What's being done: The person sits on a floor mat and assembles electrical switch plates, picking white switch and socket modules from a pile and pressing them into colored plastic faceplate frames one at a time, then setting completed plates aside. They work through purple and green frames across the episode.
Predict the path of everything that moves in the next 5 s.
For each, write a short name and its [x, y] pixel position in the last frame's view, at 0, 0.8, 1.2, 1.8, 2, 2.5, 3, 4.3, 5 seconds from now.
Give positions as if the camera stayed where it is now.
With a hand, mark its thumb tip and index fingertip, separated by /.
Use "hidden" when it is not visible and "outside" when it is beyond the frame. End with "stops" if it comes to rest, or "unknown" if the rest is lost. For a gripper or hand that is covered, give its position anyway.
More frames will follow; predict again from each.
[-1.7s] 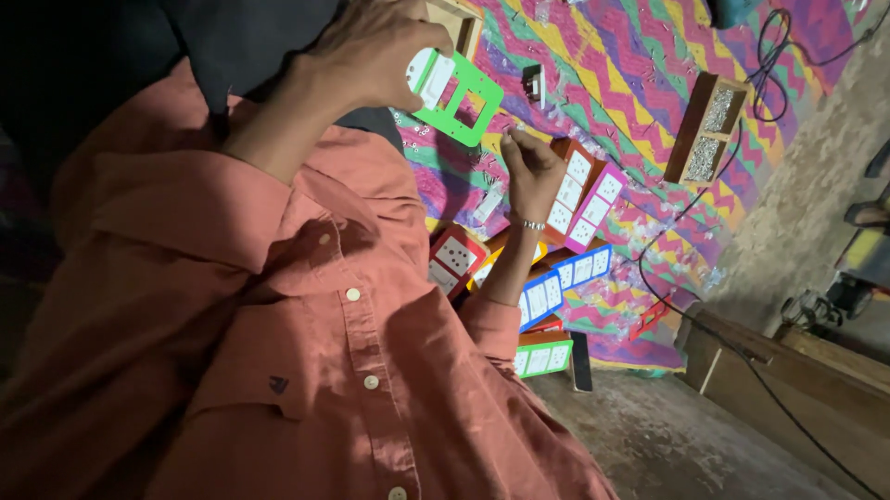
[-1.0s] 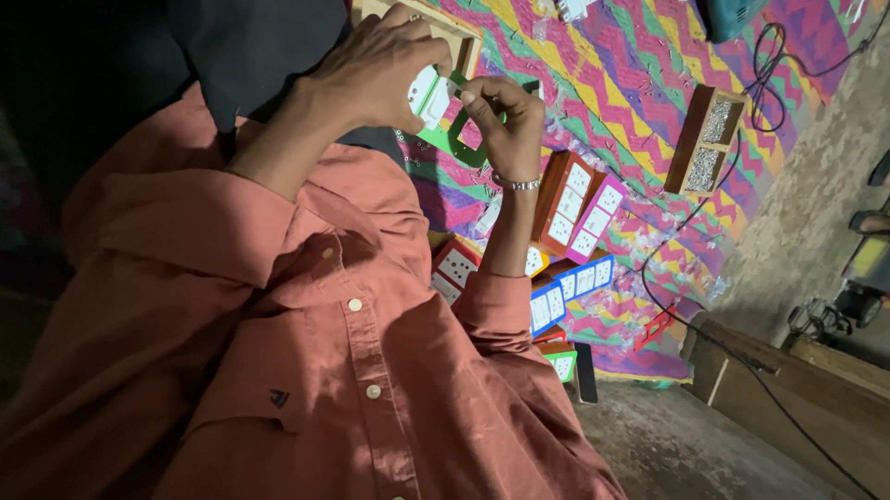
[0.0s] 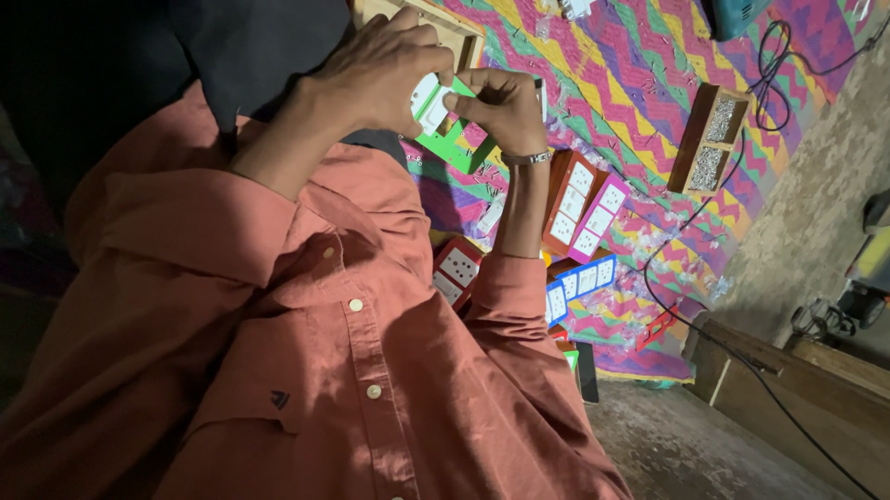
green faceplate with white modules: [445, 114] [442, 119] [453, 106] outside outside outside outside outside outside
left hand: [412, 126]/[438, 84] [410, 126]/[440, 83] [423, 116]/[466, 72] outside outside outside outside outside outside
right hand: [449, 99]/[450, 84] [449, 100]/[451, 84] [508, 70]/[499, 62] [418, 115]/[429, 110] [419, 115]/[426, 111] [432, 127]/[438, 117] [443, 109]/[449, 106] [454, 0]/outside outside/[451, 6]

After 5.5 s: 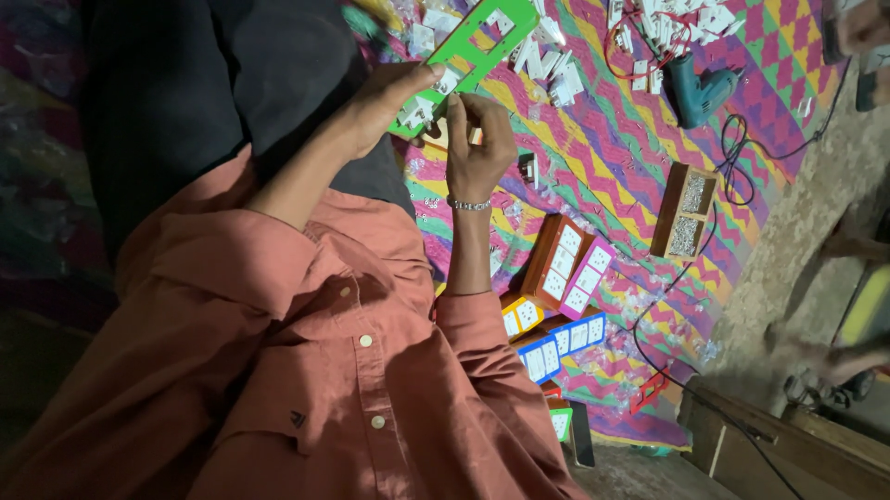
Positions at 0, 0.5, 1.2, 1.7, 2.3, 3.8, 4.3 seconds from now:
left hand: [436, 70]/[431, 96] [435, 74]/[430, 97] [434, 75]/[438, 96] [438, 79]/[436, 95] [429, 67]/[441, 80] [438, 65]/[449, 72] [441, 76]/[447, 81]
right hand: [455, 100]/[463, 100] [455, 98]/[462, 95] [454, 101]/[463, 95] [456, 99]/[459, 99] [447, 113]/[454, 104] [440, 89]/[441, 86] [444, 93]/[445, 91]

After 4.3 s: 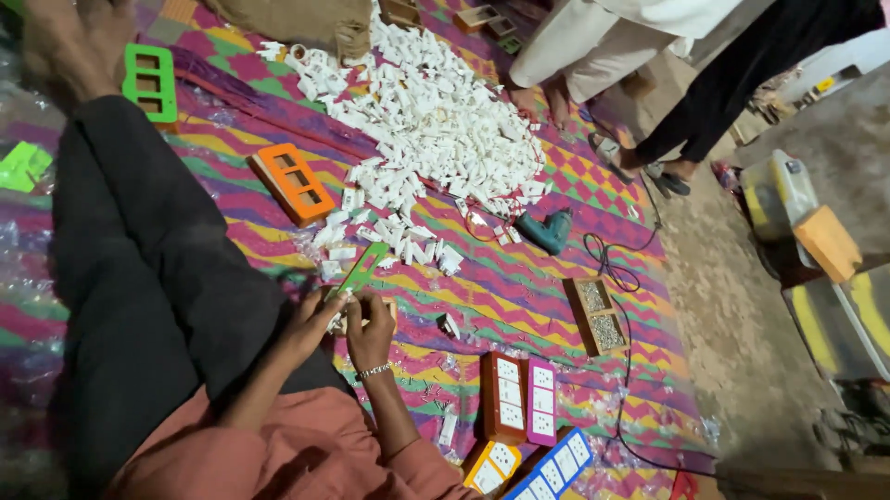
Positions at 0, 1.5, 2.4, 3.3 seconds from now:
right hand: [356, 302]/[357, 300] [348, 300]/[348, 302] [350, 303]/[351, 301] [351, 302]/[343, 314]

